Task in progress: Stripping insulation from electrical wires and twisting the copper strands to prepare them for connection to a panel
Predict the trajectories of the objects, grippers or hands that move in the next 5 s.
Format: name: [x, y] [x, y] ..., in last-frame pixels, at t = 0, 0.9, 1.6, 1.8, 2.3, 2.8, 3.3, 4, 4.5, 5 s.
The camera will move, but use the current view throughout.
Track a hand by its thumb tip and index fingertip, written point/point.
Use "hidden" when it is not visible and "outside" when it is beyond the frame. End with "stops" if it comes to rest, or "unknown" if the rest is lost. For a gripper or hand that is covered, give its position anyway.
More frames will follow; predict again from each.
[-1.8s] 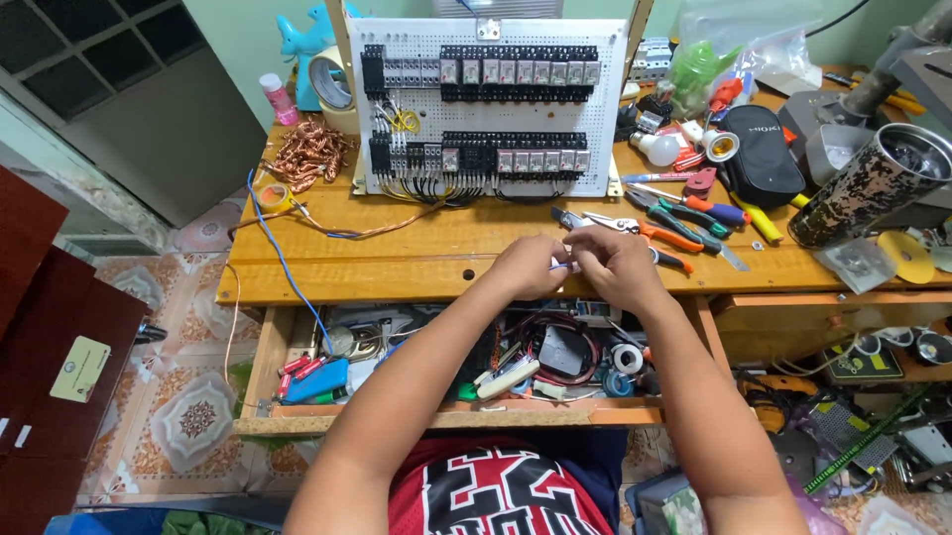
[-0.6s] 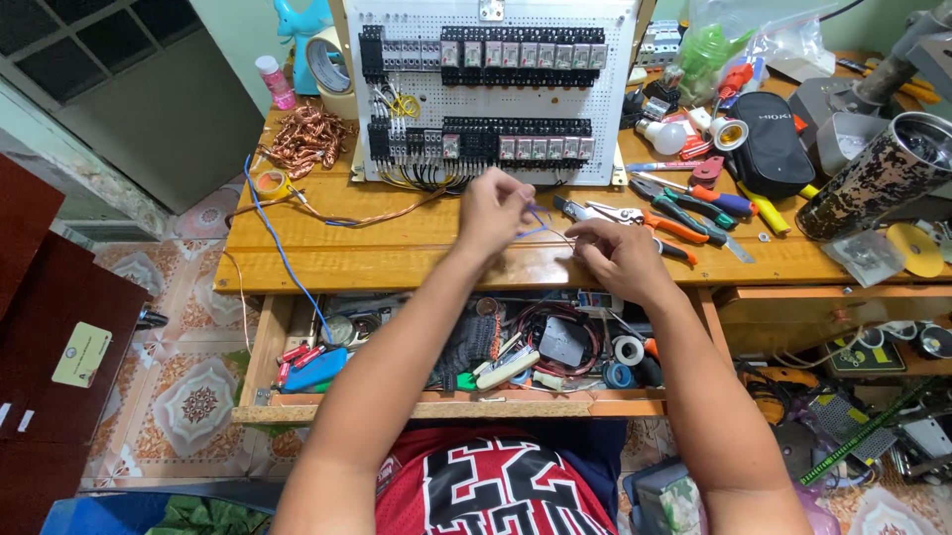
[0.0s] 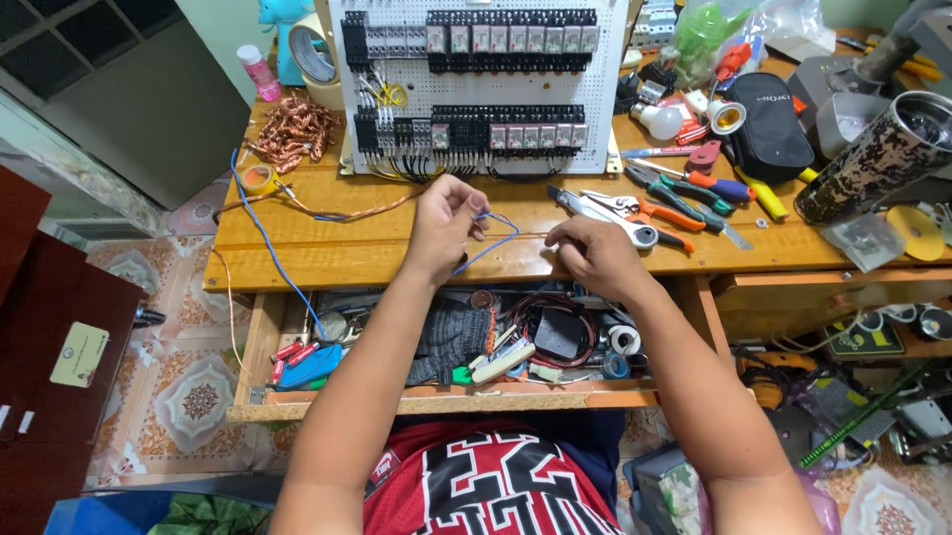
long thin copper wire: [533, 235] [538, 237] [520, 268] [527, 270] [496, 231] [493, 233] [500, 245] [438, 295] [400, 309] [454, 282]
blue insulation strip: [500, 220] [533, 211] [498, 282] [494, 292] [63, 417] [266, 118] [292, 149] stops
blue insulation strip: [482, 254] hidden hidden [497, 309] [451, 272] [454, 267] [465, 281] [428, 294] [368, 271] [458, 223]
left hand: [481, 192]/[481, 199] [534, 225]/[538, 218] [491, 284]/[494, 292] [483, 304]/[489, 314] [79, 393]/[117, 429] [275, 134]/[277, 135] [356, 164]/[354, 152] [418, 298]/[419, 294] [380, 272]/[380, 277] [452, 290]/[442, 286]
right hand: [563, 242]/[548, 240] [548, 237]/[547, 234] [537, 249]/[547, 248] [538, 251]/[548, 250] [537, 231]/[556, 240] [538, 232]/[549, 232] [539, 236]/[546, 229] [321, 191]/[312, 176] [368, 284]/[367, 269] [452, 228]/[431, 235]

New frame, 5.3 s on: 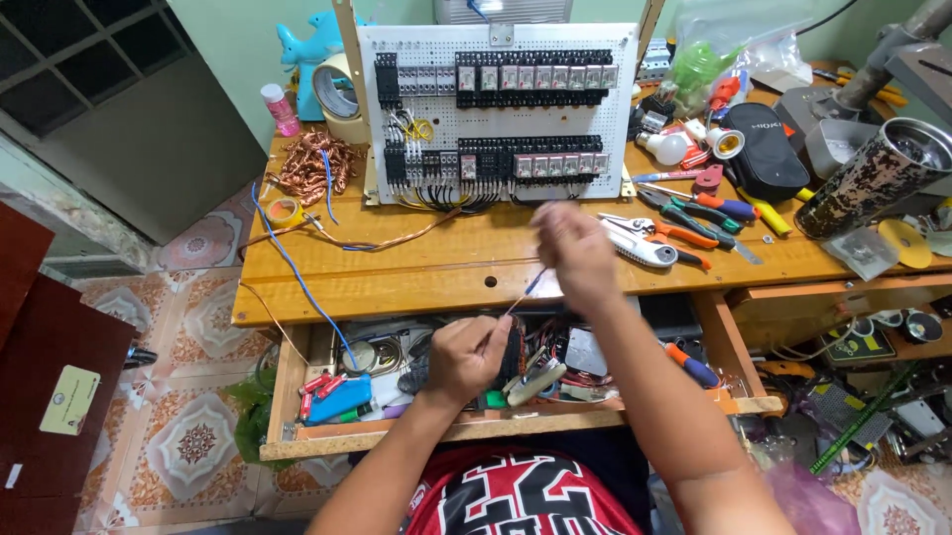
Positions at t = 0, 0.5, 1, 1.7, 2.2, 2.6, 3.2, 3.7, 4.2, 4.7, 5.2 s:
long thin copper wire: [515, 305] [509, 301] [546, 297] [552, 298] [536, 297] [520, 303] [508, 302] [562, 399] [493, 291] [349, 307] [520, 455]
blue insulation strip: [535, 279] [575, 190] [283, 175] [321, 199] stops
left hand: [511, 320]/[496, 346] [483, 327]/[477, 334] [440, 356]/[432, 355] [453, 395]/[452, 393] [422, 378]/[422, 379] [404, 368]/[403, 367] [288, 365]/[290, 367] [384, 390]/[384, 391] outside/[323, 418] [252, 382]/[227, 327] [334, 350]/[306, 312]
right hand: [550, 212]/[531, 222] [578, 156]/[562, 165] [310, 153]/[303, 144] [630, 290]/[638, 277] [614, 241]/[621, 246] [657, 269]/[669, 275] [744, 261]/[748, 264] [877, 462]/[875, 460] [571, 294]/[562, 297] [364, 291]/[373, 287] [354, 353]/[337, 329]

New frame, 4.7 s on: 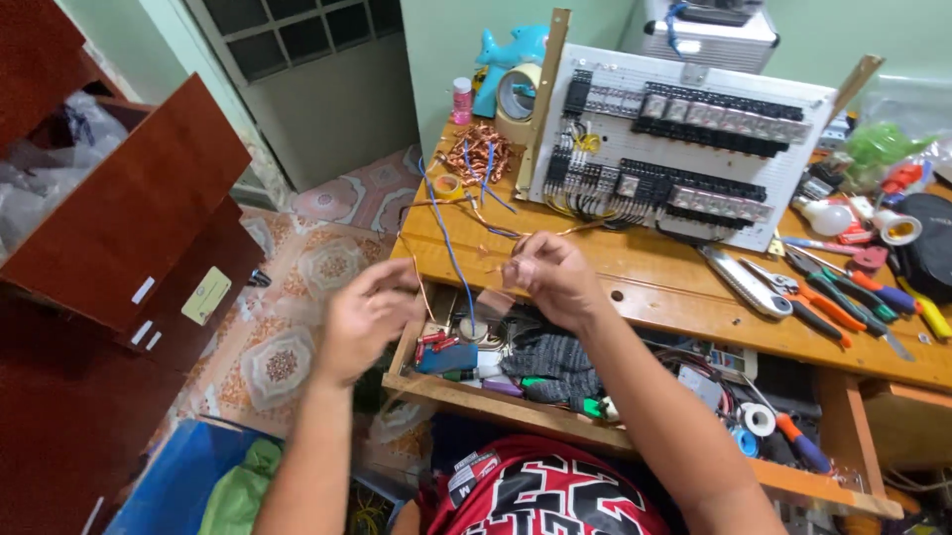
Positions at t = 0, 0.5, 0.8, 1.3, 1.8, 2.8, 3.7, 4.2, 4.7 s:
long thin copper wire: [503, 275] [623, 454] [604, 439] [549, 387] [613, 442] [606, 468] [610, 498] [481, 501] [481, 502]
left hand: [413, 310]/[403, 261] [479, 307]/[465, 268] [432, 309]/[433, 298] [354, 274]/[347, 269] [454, 304]/[455, 305] [452, 290]/[449, 302] [452, 303]/[451, 289] stops
right hand: [521, 265]/[527, 264] [486, 317]/[476, 293] [490, 314]/[480, 306] [490, 309]/[483, 295] [475, 311]/[475, 295] [472, 329]/[484, 339] [470, 322]/[466, 334] [473, 320]/[478, 317] [476, 310]/[475, 311]

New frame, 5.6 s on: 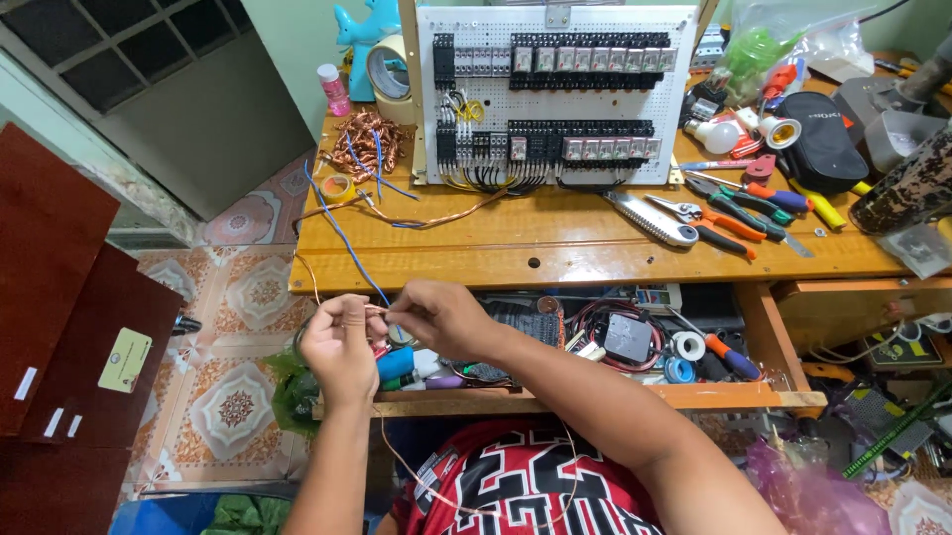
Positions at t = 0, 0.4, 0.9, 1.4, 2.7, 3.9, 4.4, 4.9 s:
long thin copper wire: [469, 510] [477, 494] [476, 472] [484, 513] [479, 514] [497, 508] [493, 504] [481, 501]
left hand: [357, 296]/[365, 300] [374, 294]/[374, 289] [334, 289]/[334, 290] [370, 305]/[375, 297] [399, 315]/[394, 302] [397, 303]/[401, 300] [407, 305]/[410, 298] [396, 293]/[389, 274]
right hand: [392, 313]/[396, 314] [399, 310]/[397, 308] [391, 319]/[384, 322] [397, 320]/[394, 317] [398, 297]/[403, 292] [412, 303]/[414, 297] [413, 281]/[410, 268] [400, 299]/[394, 298]

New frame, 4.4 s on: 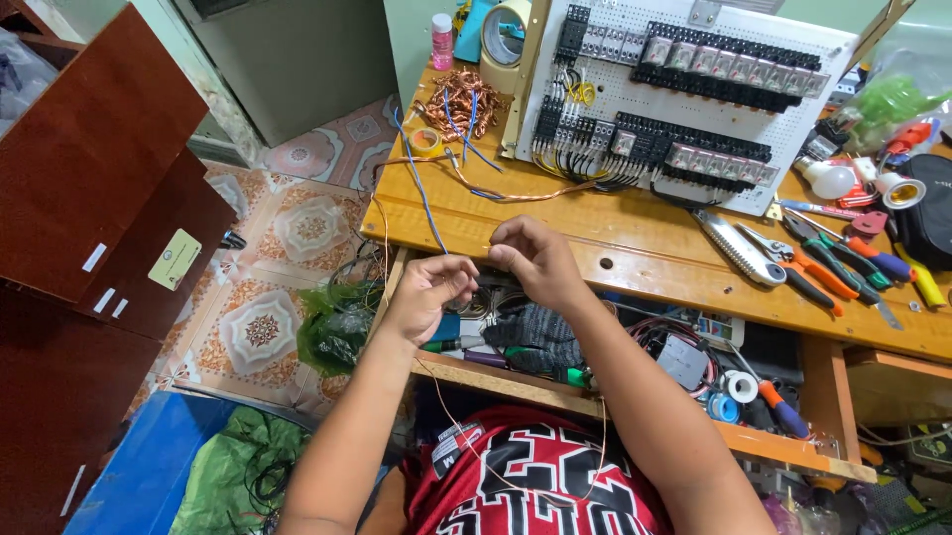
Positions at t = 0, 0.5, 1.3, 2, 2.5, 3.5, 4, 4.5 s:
long thin copper wire: [513, 486] [506, 481] [511, 487] [513, 483] [443, 270] [553, 352] [539, 401] [481, 238]
left hand: [471, 273]/[475, 267] [464, 258]/[461, 239] [441, 250]/[443, 248] [465, 267]/[460, 257] [435, 233]/[427, 229] [457, 266]/[461, 256] [443, 249]/[445, 252] [470, 227]/[473, 237]
right hand: [488, 251]/[488, 238] [471, 265]/[467, 263] [477, 259]/[465, 279] [465, 274]/[463, 283] [455, 287]/[451, 280] [477, 260]/[477, 254] [478, 264]/[481, 257] [510, 228]/[508, 222]

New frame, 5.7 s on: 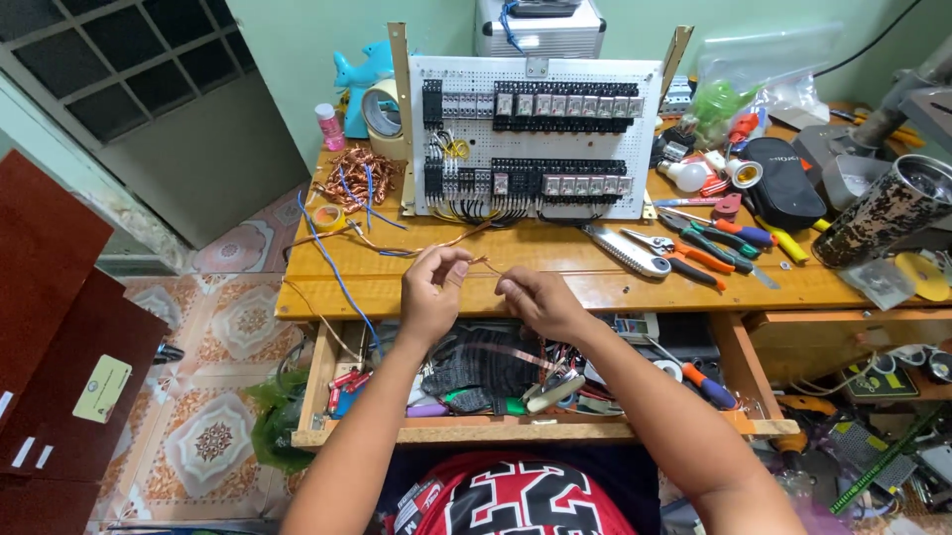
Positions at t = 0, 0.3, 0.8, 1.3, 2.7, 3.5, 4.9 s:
long thin copper wire: [513, 352] [517, 385] [514, 393] [514, 453] [510, 459] stops
left hand: [466, 259]/[471, 261] [484, 282]/[484, 270] [483, 264]/[486, 262] [479, 254]/[478, 258] [503, 286]/[502, 281] [494, 268]/[497, 265] [471, 260]/[472, 259]
right hand: [504, 286]/[495, 293] [515, 269]/[507, 280] [509, 278]/[504, 293] [500, 284]/[496, 309] [516, 271]/[508, 273] [511, 270]/[498, 263] [505, 281]/[493, 276]

